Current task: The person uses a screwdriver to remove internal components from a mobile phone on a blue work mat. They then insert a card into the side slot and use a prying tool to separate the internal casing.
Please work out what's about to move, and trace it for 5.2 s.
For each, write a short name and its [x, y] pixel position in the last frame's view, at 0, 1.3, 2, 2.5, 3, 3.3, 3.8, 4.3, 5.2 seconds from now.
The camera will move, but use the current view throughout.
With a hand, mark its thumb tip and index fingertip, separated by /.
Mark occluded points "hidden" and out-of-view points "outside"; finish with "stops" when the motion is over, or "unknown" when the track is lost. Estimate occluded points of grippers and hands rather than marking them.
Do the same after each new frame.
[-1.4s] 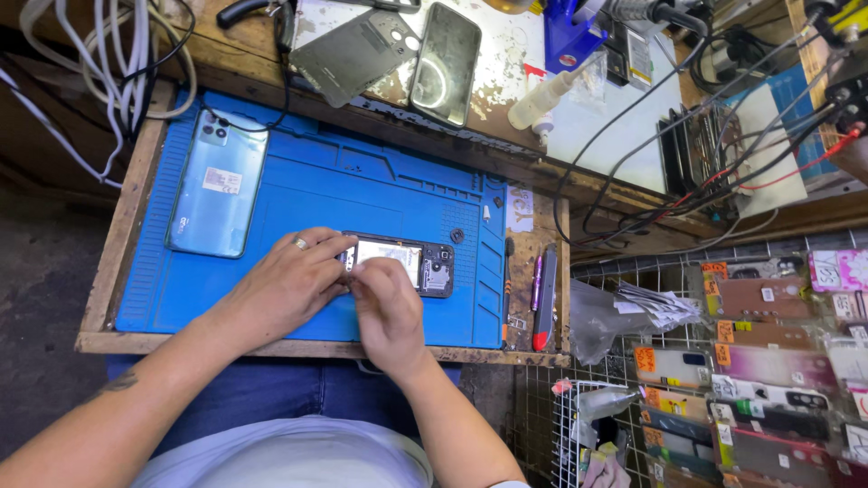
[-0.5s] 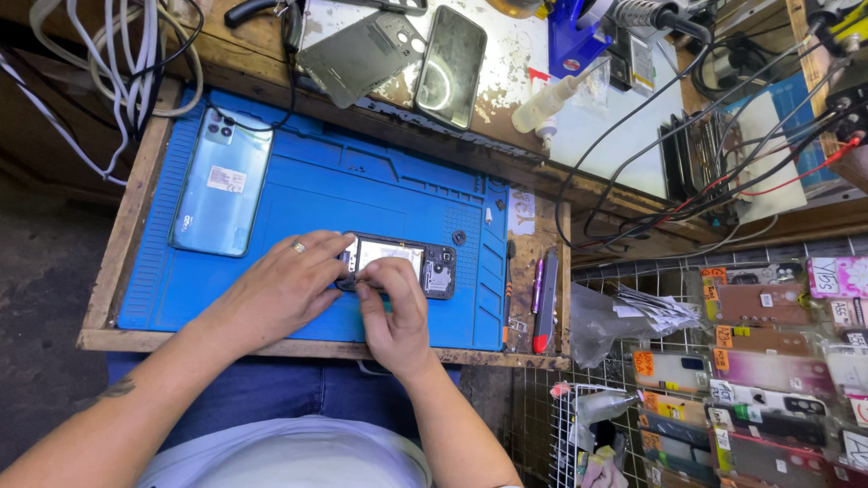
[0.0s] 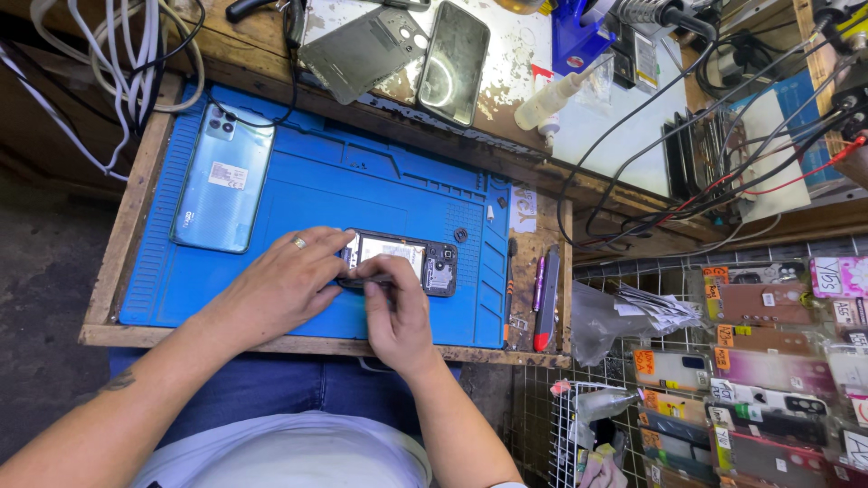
silver precision screwdriver: [369, 278] [477, 232] [477, 240] [476, 240] [484, 240] [488, 238] [484, 240] [491, 239] [502, 243]
left hand: [333, 293]/[343, 265] [342, 188]/[334, 192] [365, 189]/[364, 182] [371, 232]/[371, 223] [393, 263]/[393, 243] [375, 309]/[399, 244] [379, 302]/[393, 244] [398, 272]/[408, 244] [436, 257]/[430, 250]
right hand: [369, 284]/[379, 253] [470, 238]/[506, 212] [466, 247]/[492, 223] [470, 246]/[489, 218] [480, 245]/[505, 220] [472, 238]/[508, 218] [478, 234]/[508, 219] [487, 233]/[523, 219] [498, 235]/[534, 224]

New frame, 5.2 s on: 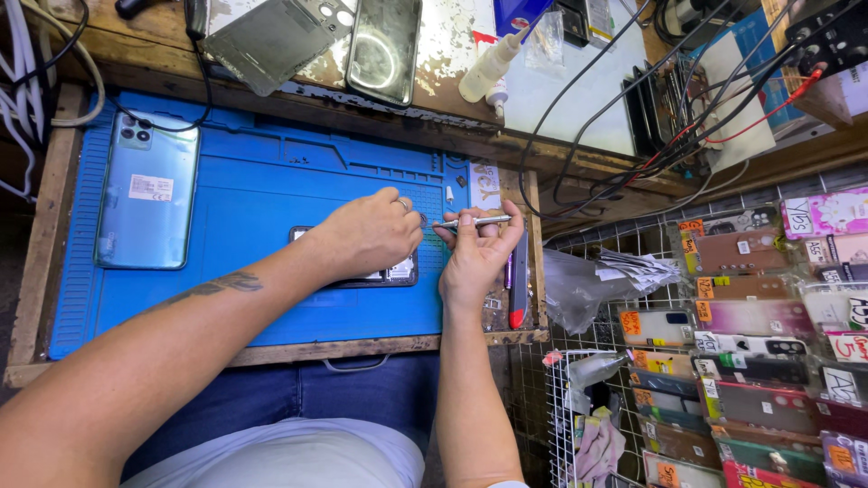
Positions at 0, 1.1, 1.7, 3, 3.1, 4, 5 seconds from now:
silver precision screwdriver: [472, 222] [459, 222] [462, 223] [460, 221] [464, 223] hidden [459, 237]
left hand: [404, 245]/[398, 239] [342, 148]/[327, 151] [308, 148]/[313, 148] [362, 296]/[378, 233] [357, 295]/[375, 235] [354, 302]/[365, 254] [341, 297]/[343, 249]
right hand: [467, 215]/[503, 199] [446, 219]/[480, 193] [450, 220]/[484, 195] [449, 219]/[483, 191] [454, 218]/[490, 189] [419, 251]/[412, 211] [459, 224]/[467, 215]

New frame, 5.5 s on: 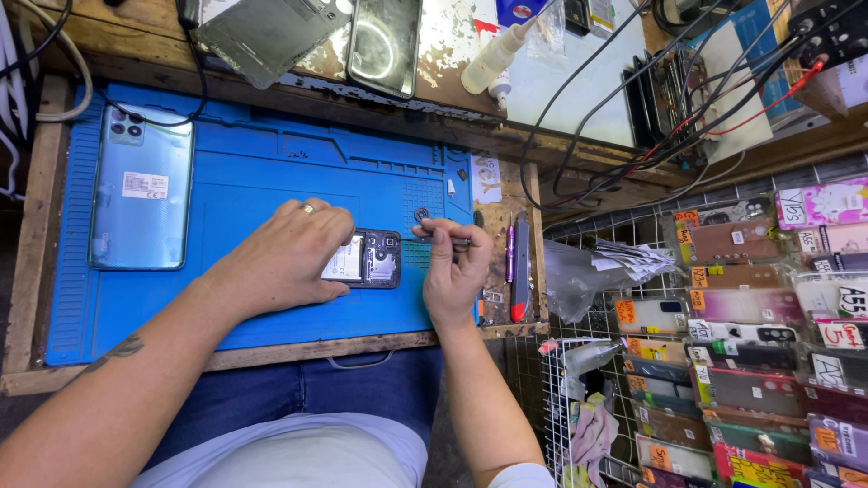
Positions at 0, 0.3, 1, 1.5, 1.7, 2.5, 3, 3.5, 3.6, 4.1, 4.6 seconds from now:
silver precision screwdriver: [446, 240] [452, 239] [442, 247] [455, 246] [461, 245] [438, 266] [431, 273] [433, 269] [433, 266] [412, 265] [411, 274]
left hand: [342, 296]/[345, 245] [349, 289]/[355, 238] [378, 208]/[373, 199] [312, 147]/[308, 152] [324, 202]/[319, 189] [307, 295]/[316, 226] stops
right hand: [439, 234]/[451, 229] [455, 224]/[469, 220] [435, 242]/[451, 232] [454, 235]/[468, 230] [461, 235]/[477, 219] [439, 262]/[455, 246] [429, 269]/[444, 257] [432, 265]/[449, 258] [427, 263]/[441, 256] [410, 262]/[425, 254] [411, 271]/[425, 260]

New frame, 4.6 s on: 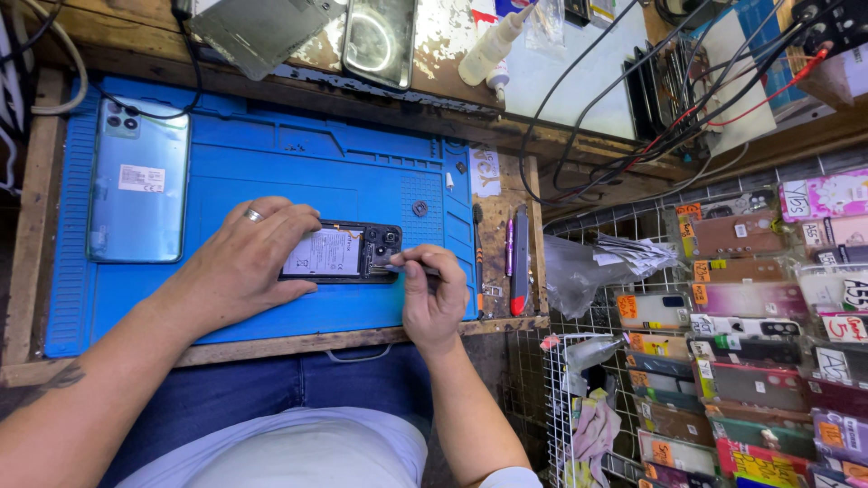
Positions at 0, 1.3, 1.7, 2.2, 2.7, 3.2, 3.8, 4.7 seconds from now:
black phone with back cover removed: [334, 252] [334, 241] [331, 241] [321, 222] [305, 224] [299, 224] [261, 200] [269, 197]
silver precision screwdriver: [411, 268] hidden hidden hidden hidden hidden [402, 322] [402, 322]
small white pointed tool: [449, 179] [449, 179] [449, 179] [449, 179] [449, 179] [449, 179] [449, 179] [333, 236]
left hand: [308, 291]/[316, 225] [315, 285]/[296, 180] [315, 280]/[276, 161] [320, 247]/[271, 151] [301, 223]/[258, 145] [313, 237]/[255, 143] [286, 218]/[194, 137] [296, 207]/[191, 127]
right hand: [410, 264]/[425, 254] [365, 284]/[396, 205] [362, 288]/[395, 208] [353, 276]/[358, 231] [357, 287]/[344, 254] [346, 292]/[333, 255] [458, 191]/[465, 177] [334, 241]/[336, 227]

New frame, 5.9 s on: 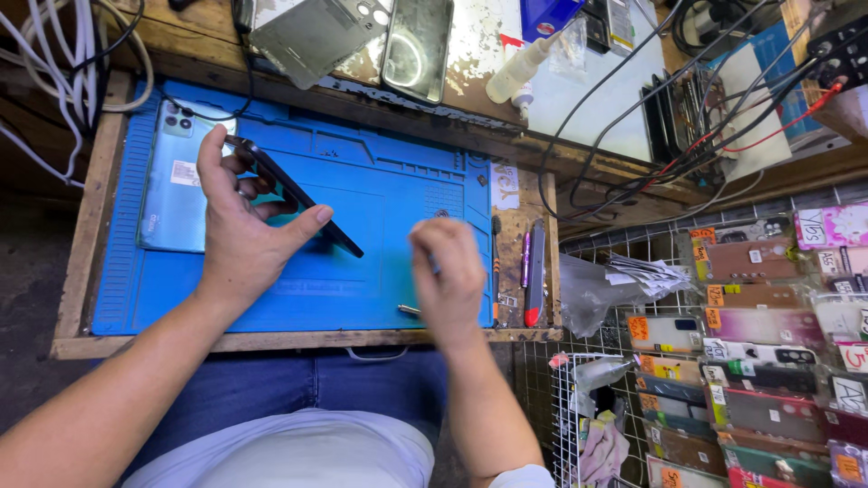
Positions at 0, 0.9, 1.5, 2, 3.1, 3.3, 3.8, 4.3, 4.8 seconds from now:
black phone with back cover removed: [296, 197] [290, 194] [288, 192] [310, 217] [307, 169] [275, 160] [255, 155] [299, 185] [311, 193]
dark SIM tray: hidden hidden hidden hidden [354, 234] [368, 230] stops
small white SIM card: hidden hidden hidden hidden [340, 268] [340, 268] [353, 247] [365, 226] hidden
left hand: [324, 214]/[223, 129] [318, 205]/[214, 131] [333, 218]/[215, 134] [351, 235]/[252, 157] [348, 186]/[254, 101] [321, 170]/[204, 93] [303, 169]/[183, 91] [332, 189]/[261, 96] [344, 198]/[286, 110]
right hand: [416, 238]/[417, 231] [479, 199]/[481, 192] [352, 248]/[351, 236] [341, 245]/[352, 251] [361, 239]/[356, 231] [376, 233]/[373, 223] [343, 274]/[342, 263] [364, 232]/[367, 227] [343, 265]/[333, 239]

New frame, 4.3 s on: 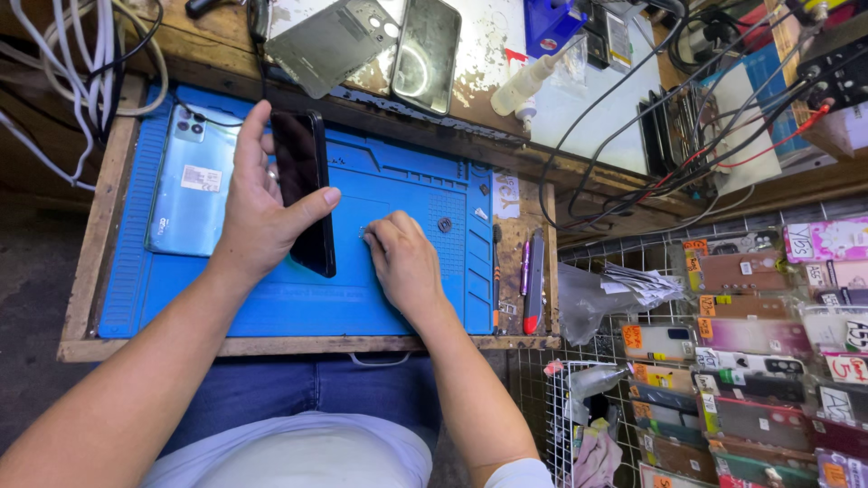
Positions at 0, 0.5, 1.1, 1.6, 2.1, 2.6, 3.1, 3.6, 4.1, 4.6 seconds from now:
black phone with back cover removed: [304, 190] [315, 199] [321, 204] [317, 205] [311, 202] [319, 203] [329, 211] [336, 219] [356, 231] [377, 260]
left hand: [337, 195]/[269, 102] [348, 204]/[293, 116] [357, 209]/[292, 122] [357, 198]/[283, 121] [351, 192]/[279, 121] [354, 197]/[283, 121] [354, 197]/[298, 127] [370, 225]/[311, 138] [374, 264]/[340, 167] [381, 290]/[372, 223]
right hand: [366, 237]/[369, 233] [345, 270]/[335, 244] [344, 270]/[333, 244] [343, 265]/[336, 224] [333, 261]/[330, 217] [345, 245]/[343, 200] [355, 217]/[353, 175] [379, 183]/[370, 160] [401, 235]/[384, 209] [415, 267]/[387, 213]

